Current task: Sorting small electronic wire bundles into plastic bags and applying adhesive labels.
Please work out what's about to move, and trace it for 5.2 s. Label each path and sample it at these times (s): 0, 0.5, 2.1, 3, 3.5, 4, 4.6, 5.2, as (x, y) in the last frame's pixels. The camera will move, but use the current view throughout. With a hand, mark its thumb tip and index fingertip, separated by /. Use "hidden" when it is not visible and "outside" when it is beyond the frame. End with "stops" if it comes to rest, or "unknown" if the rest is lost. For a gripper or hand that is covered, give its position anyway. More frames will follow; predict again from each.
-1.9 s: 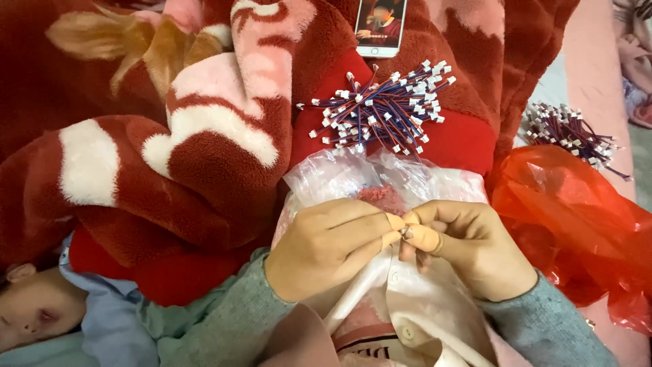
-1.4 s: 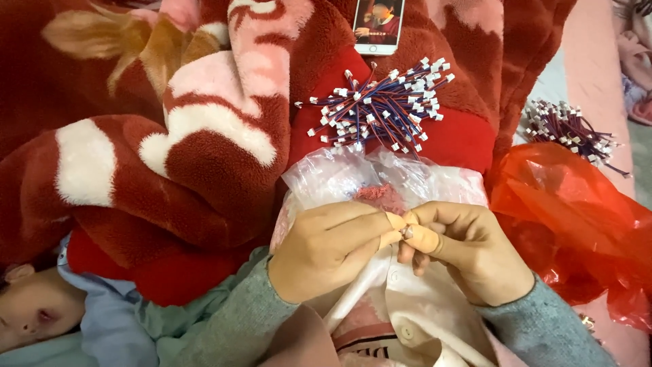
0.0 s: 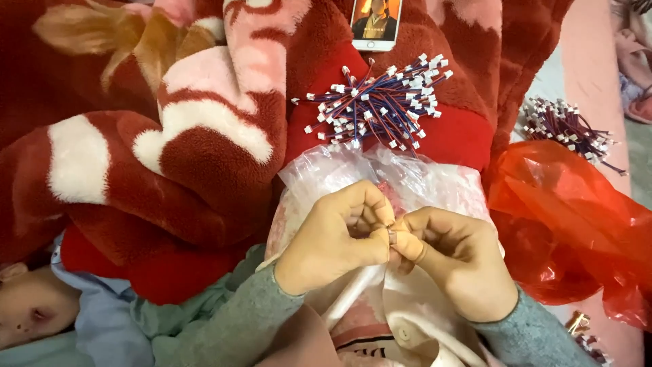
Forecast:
red and blue wire with white connector: (391, 240) (321, 218) hidden (400, 239) stops
red and blue wire with white connector: hidden hidden (500, 64) (444, 167) (404, 173) (412, 167) (404, 168) (402, 168)
left hand: (387, 247)/(387, 227) (342, 226)/(349, 213) (252, 216)/(257, 201) (379, 194)/(374, 192) (356, 187)/(356, 185) (343, 184)/(342, 182) (325, 181)/(328, 179) (330, 188)/(335, 183)
right hand: (399, 244)/(391, 241) (414, 205)/(410, 198) (558, 39)/(557, 43) (506, 168)/(491, 157) (440, 185)/(435, 174) (445, 178)/(443, 167) (439, 177)/(436, 166) (437, 180)/(435, 168)

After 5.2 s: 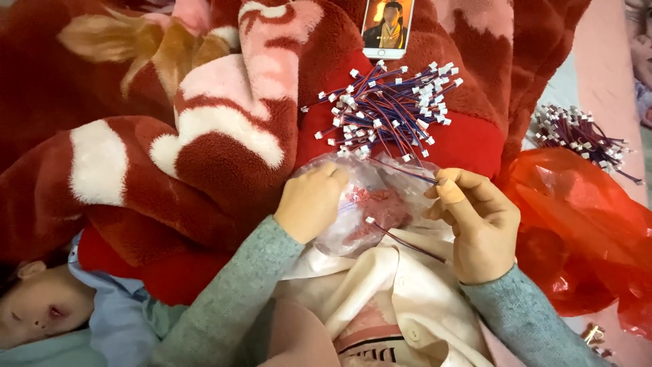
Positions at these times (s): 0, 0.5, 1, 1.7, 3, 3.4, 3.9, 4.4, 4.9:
red and blue wire with white connector: (410, 172) (396, 184) (392, 196) (414, 180) (380, 200) (393, 212) (398, 220) (393, 224) (394, 223)
left hand: (338, 191)/(343, 187) (351, 184)/(358, 184) (353, 186)/(358, 189) (350, 204)/(364, 198) (350, 202)/(354, 194) (386, 230)/(392, 218) (385, 226)/(392, 210) (377, 230)/(384, 214) (378, 225)/(383, 214)
right hand: (445, 185)/(443, 173) (432, 195)/(431, 184) (424, 206)/(419, 191) (459, 194)/(453, 180) (405, 213)/(393, 202) (401, 219)/(383, 210) (406, 220)/(387, 216) (404, 226)/(400, 199) (402, 228)/(386, 216)

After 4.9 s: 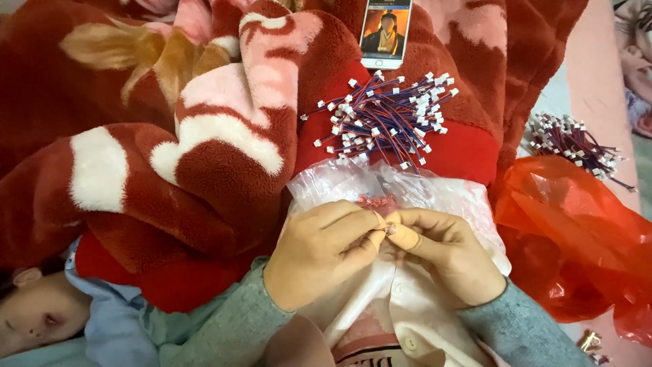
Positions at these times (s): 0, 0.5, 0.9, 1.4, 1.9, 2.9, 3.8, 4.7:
red and blue wire with white connector: (390, 231) (390, 230) (395, 230) (394, 236) (391, 232) (411, 244) (411, 244) hidden
red and blue wire with white connector: hidden hidden hidden hidden hidden (393, 156) (406, 154) (382, 210)
left hand: (374, 233)/(379, 223) (373, 230)/(379, 219) (376, 235)/(386, 220) (378, 243)/(389, 231) (376, 238)/(390, 222) (372, 222)/(378, 217) (334, 200)/(330, 198) (372, 192)/(375, 199)
right hand: (398, 235)/(382, 223) (398, 232)/(388, 227) (403, 231)/(390, 228) (402, 237)/(388, 236) (407, 231)/(394, 231) (413, 177)/(418, 165) (452, 147)/(455, 135) (394, 205)/(381, 211)

